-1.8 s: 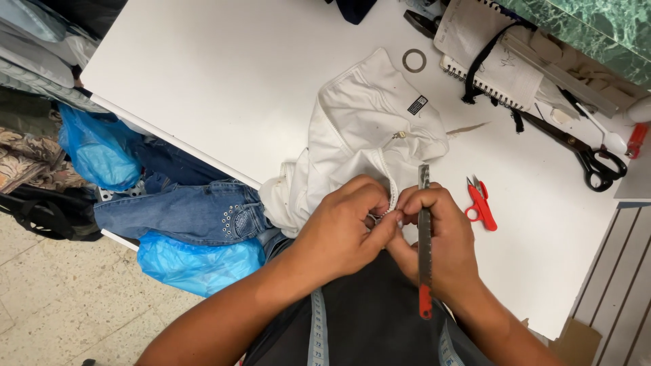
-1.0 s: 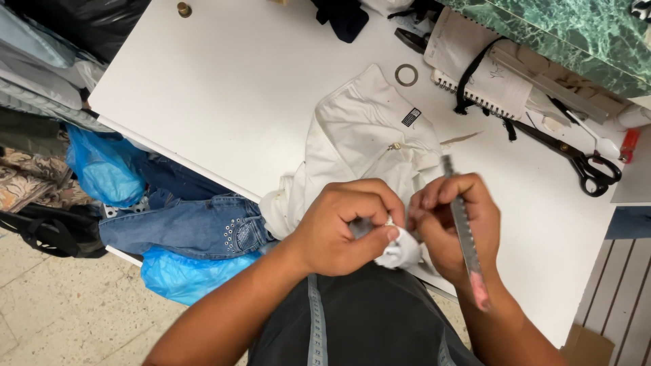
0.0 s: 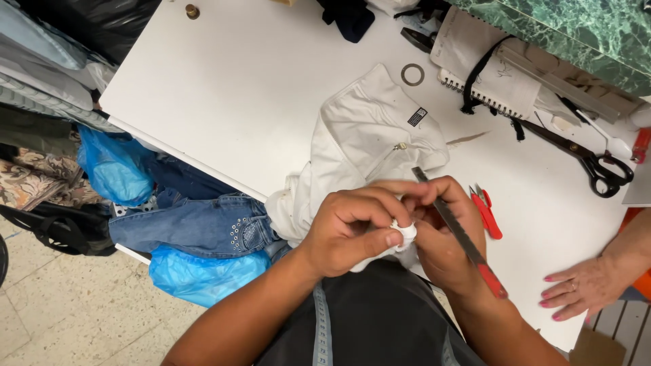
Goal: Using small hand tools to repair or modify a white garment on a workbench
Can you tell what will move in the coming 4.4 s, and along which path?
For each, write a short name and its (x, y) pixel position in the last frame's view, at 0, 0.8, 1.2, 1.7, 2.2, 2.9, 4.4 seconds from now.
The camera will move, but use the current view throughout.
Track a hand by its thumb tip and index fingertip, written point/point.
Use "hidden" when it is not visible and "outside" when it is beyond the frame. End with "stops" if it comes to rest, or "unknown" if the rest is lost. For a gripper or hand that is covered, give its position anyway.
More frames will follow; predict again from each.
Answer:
metal blade with red end: (459, 232) (450, 299) (451, 299) (454, 255) (441, 263) (420, 258) (429, 244)
left hand: (409, 237)/(395, 245) (396, 244)/(393, 247) (394, 280)/(381, 287) (372, 257)/(374, 258) (375, 226)/(369, 231) (382, 240)/(351, 251) (360, 216)/(352, 224)
right hand: (403, 217)/(426, 202) (425, 273)/(448, 277) (421, 262)/(432, 265) (390, 239)/(411, 229) (376, 250)/(400, 246) (378, 243)/(395, 235) (383, 221)/(400, 220)

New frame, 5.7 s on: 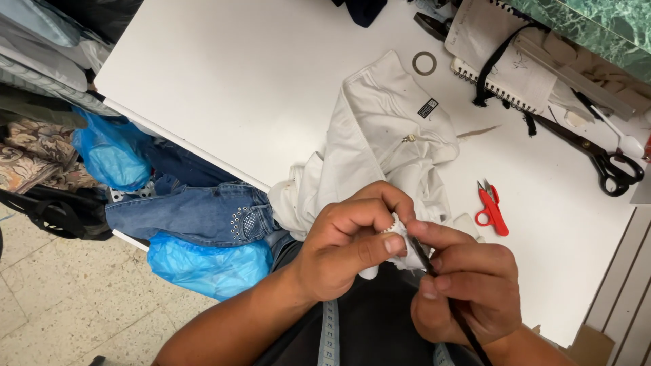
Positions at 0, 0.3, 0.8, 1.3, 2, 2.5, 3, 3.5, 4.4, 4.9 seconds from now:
metal blade with red end: (452, 307) (460, 309) (458, 307) (463, 307) (503, 273) (445, 268) (476, 251) (455, 262) (448, 284) (447, 293)
left hand: (399, 242)/(393, 252) (402, 254)/(396, 258) (401, 259)/(400, 260) (418, 266)/(421, 269) (398, 257)/(395, 261) (402, 237)/(382, 237) (380, 229)/(384, 243) (396, 235)/(378, 227) (387, 224)/(383, 229) (384, 203)/(375, 211)
right hand: (433, 282)/(441, 283) (440, 283)/(465, 288) (436, 288)/(452, 286) (445, 289)/(465, 292) (456, 241)/(473, 232) (396, 233)/(415, 241) (405, 232)/(438, 228) (394, 231)/(420, 232) (400, 232)/(412, 230) (433, 269)/(416, 231)

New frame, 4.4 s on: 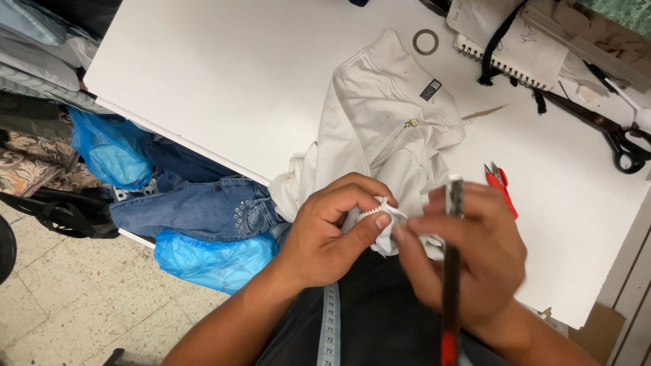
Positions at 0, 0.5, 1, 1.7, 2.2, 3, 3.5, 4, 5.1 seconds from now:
white zippered garment: (372, 142) (365, 142) (365, 140) (357, 143) (359, 143) (370, 142) (371, 143) (373, 143) (380, 137)
metal blade with red end: (452, 277) (450, 287) (441, 285) (450, 291) (449, 290) (449, 260) (454, 250) (471, 244) (421, 264)
left hand: (386, 216)/(382, 221) (382, 194)/(373, 203) (389, 204)/(381, 210) (394, 234)/(391, 233) (397, 236)/(399, 236) (389, 231)/(385, 212) (377, 216)/(375, 216) (377, 218)/(372, 222) (392, 210)/(363, 190)
right hand: (400, 224)/(412, 221) (435, 262)/(416, 223) (425, 256)/(426, 242) (429, 268)/(443, 263) (426, 254)/(442, 256) (394, 213)/(414, 220) (392, 213)/(422, 217) (396, 221)/(431, 219) (385, 217)/(397, 231)

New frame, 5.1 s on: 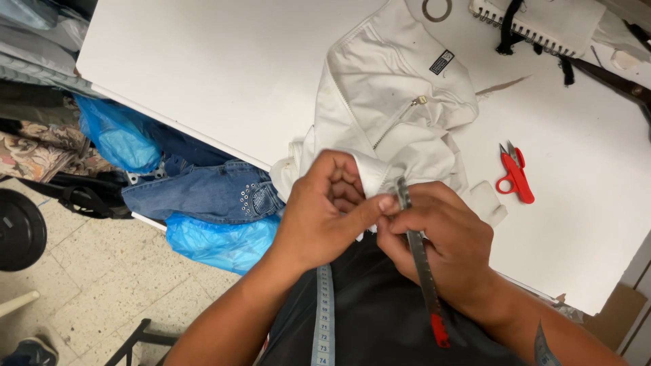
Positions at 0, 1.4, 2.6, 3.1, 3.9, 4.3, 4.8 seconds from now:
white zippered garment: (378, 124) (437, 114) (412, 141) (393, 139) (394, 137) (382, 132) (398, 126)
metal blade with red end: (420, 262) (567, 202) (510, 258) (523, 240) (506, 243) (505, 225) (517, 279)
left hand: (390, 204)/(360, 182) (473, 177)/(483, 184) (464, 218)/(440, 220) (410, 202)/(432, 200) (432, 210)/(429, 204) (423, 210)/(414, 216) (436, 187)/(429, 188)
right hand: (383, 211)/(395, 227) (474, 180)/(513, 177) (456, 210)/(486, 221) (452, 204)/(486, 198) (440, 212)/(472, 206) (435, 208)/(468, 188) (496, 264)/(468, 245)

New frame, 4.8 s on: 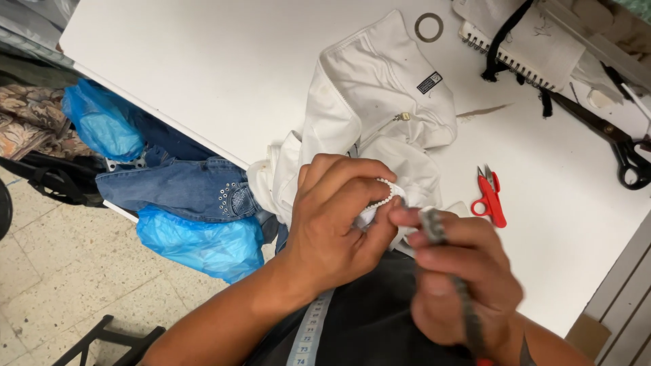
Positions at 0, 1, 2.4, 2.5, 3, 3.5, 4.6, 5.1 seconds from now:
white zippered garment: (361, 132) (360, 138) (360, 138) (363, 140) (366, 141) (364, 139) (373, 143) (370, 141)
metal blade with red end: (461, 295) (463, 284) (448, 308) (453, 302) (454, 303) (450, 297) (485, 309) (462, 297)
left hand: (394, 197)/(387, 197) (387, 213)/(380, 226) (395, 219)/(395, 232) (403, 221)/(410, 228) (412, 225)/(419, 232) (407, 228)/(418, 235) (419, 234)/(425, 247) (413, 232)/(417, 245)
right hand: (442, 279)/(419, 257) (443, 247)/(437, 239) (427, 299)/(411, 276) (440, 295)/(436, 279) (432, 285)/(453, 287) (426, 272)/(442, 279) (467, 289)/(494, 293) (443, 274)/(460, 273)

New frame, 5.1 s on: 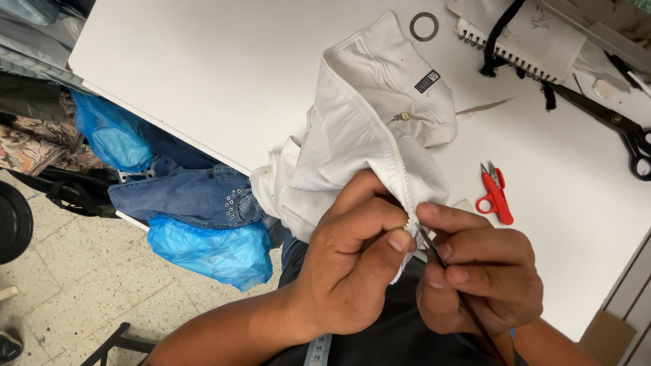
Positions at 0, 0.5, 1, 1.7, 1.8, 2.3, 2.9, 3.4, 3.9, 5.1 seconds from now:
metal blade with red end: (461, 296) (454, 294) (474, 267) (470, 251) (466, 249) (434, 243) (432, 160) (463, 246) (482, 296) (477, 289)
left hand: (403, 231)/(410, 245) (403, 237)/(410, 245) (395, 227)/(403, 234) (391, 211)/(383, 215) (388, 214)/(383, 221) (370, 197)/(373, 201) (326, 190)/(325, 199) (401, 198)/(388, 207) (410, 210)/(405, 220) (416, 221)/(419, 228)
right hand: (441, 273)/(457, 272) (433, 265)/(444, 266) (406, 226)/(428, 234) (389, 211)/(422, 220) (399, 216)/(426, 220) (379, 220)/(410, 215) (366, 137)/(392, 133) (402, 197)/(431, 212) (457, 265)/(445, 247) (443, 247)/(459, 255)

